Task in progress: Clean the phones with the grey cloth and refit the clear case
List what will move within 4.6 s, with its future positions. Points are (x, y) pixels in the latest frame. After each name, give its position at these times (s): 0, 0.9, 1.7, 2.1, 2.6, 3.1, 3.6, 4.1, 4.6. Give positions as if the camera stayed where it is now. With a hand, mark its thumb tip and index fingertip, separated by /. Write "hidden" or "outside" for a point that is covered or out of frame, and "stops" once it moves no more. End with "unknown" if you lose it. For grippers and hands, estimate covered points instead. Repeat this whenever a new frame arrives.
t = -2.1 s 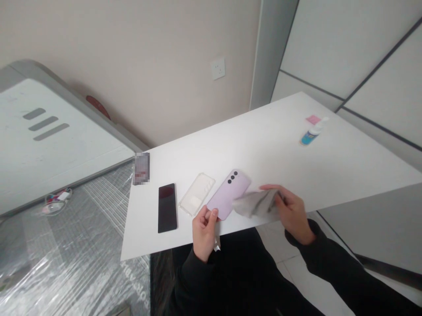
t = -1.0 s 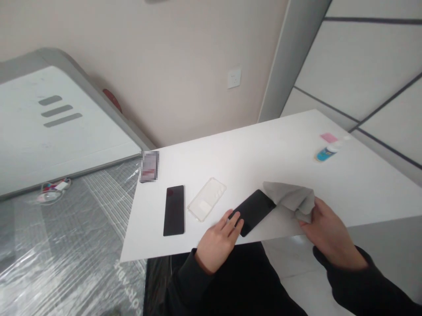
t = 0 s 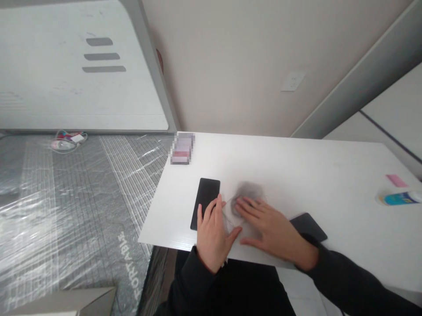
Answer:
clear phone case: (231, 215) (232, 218) (247, 199) (246, 198) (246, 197) (245, 196) (254, 204) (255, 218) (248, 225)
grey cloth: (247, 197) (247, 197) (231, 209) (235, 212) (233, 209) (235, 206) (245, 217) (296, 208) (263, 216)
left hand: (236, 223)/(221, 195) (236, 223)/(224, 194) (234, 222)/(223, 194) (233, 224)/(224, 196) (234, 224)/(223, 196) (234, 224)/(224, 197) (227, 226)/(236, 206) (233, 235)/(246, 227) (234, 234)/(244, 228)
right hand: (240, 236)/(236, 204) (230, 239)/(234, 202) (234, 252)/(227, 213) (248, 242)/(237, 213) (237, 241)/(230, 207) (239, 234)/(235, 203) (252, 224)/(240, 227) (297, 227)/(284, 220) (258, 233)/(249, 215)

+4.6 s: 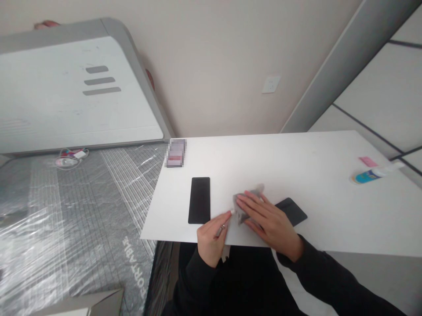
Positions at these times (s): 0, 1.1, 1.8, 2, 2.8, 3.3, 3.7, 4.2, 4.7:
clear phone case: (236, 213) (234, 217) (236, 214) (237, 216) (238, 217) (236, 210) (239, 213) (227, 225) (217, 228)
grey cloth: (247, 203) (247, 198) (255, 196) (257, 194) (252, 194) (245, 195) (234, 223) (233, 207) (243, 222)
left hand: (224, 222)/(232, 216) (233, 237)/(224, 219) (234, 235)/(222, 213) (233, 235)/(222, 212) (233, 236)/(225, 215) (228, 231)/(228, 215) (229, 232)/(235, 221) (228, 230)/(231, 222) (207, 239)/(210, 235)
right hand: (245, 219)/(234, 203) (236, 236)/(231, 206) (239, 231)/(239, 200) (249, 213)/(244, 194) (245, 204)/(239, 203) (251, 208)/(239, 203) (239, 235)/(224, 230) (241, 228)/(224, 215) (241, 217)/(243, 216)

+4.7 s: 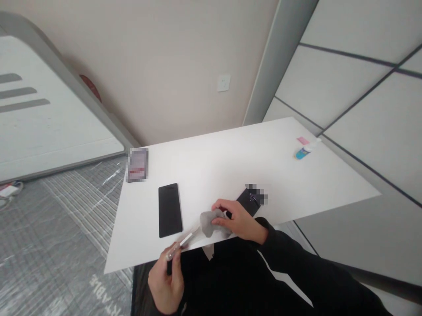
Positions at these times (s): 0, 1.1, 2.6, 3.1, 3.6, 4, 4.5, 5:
lilac smartphone: (248, 203) (248, 203) (248, 203) (248, 203) (248, 203) (248, 203) (250, 218) (255, 202)
clear phone case: (189, 236) (194, 246) (209, 242) (211, 252) (203, 260) (199, 233) (213, 219) (221, 215)
grey cloth: (213, 222) (244, 198) (224, 214) (224, 224) (216, 227) (242, 164) stops
left hand: (178, 251)/(182, 246) (191, 249)/(192, 258) (189, 273)/(201, 281) (197, 280)/(207, 297) (184, 281)/(187, 307) (185, 253)/(189, 267) (218, 247)/(210, 244) (221, 242)/(213, 215)
right hand: (208, 219)/(211, 216) (248, 197)/(232, 195) (224, 208)/(213, 202) (219, 213)/(222, 221) (214, 218)/(214, 224) (251, 178)/(250, 163) (248, 228)/(237, 209) (259, 205)/(249, 188)

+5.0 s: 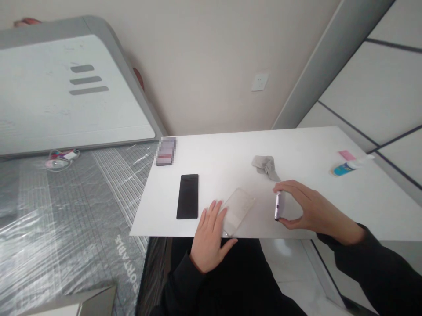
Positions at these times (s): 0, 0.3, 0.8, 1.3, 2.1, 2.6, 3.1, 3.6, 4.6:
lilac smartphone: (279, 205) (255, 210) (209, 214) (207, 212) (214, 215) (227, 211) (245, 217) (251, 226) (249, 225)
clear phone case: (236, 212) (233, 211) (226, 219) (228, 218) (227, 225) (238, 213) (241, 222) (246, 230) (244, 229)
left hand: (231, 237)/(228, 210) (229, 229)/(218, 207) (227, 231)/(214, 205) (228, 231)/(213, 204) (228, 234)/(213, 204) (234, 234)/(221, 212) (232, 242)/(228, 223) (239, 257)/(239, 263) (240, 248)/(237, 266)
right hand: (279, 211)/(272, 191) (273, 224)/(256, 195) (247, 223)/(219, 208) (243, 220)/(219, 206) (239, 227)/(216, 214) (254, 216)/(246, 197) (256, 253)/(255, 249) (257, 253)/(249, 255) (256, 249)/(256, 265)

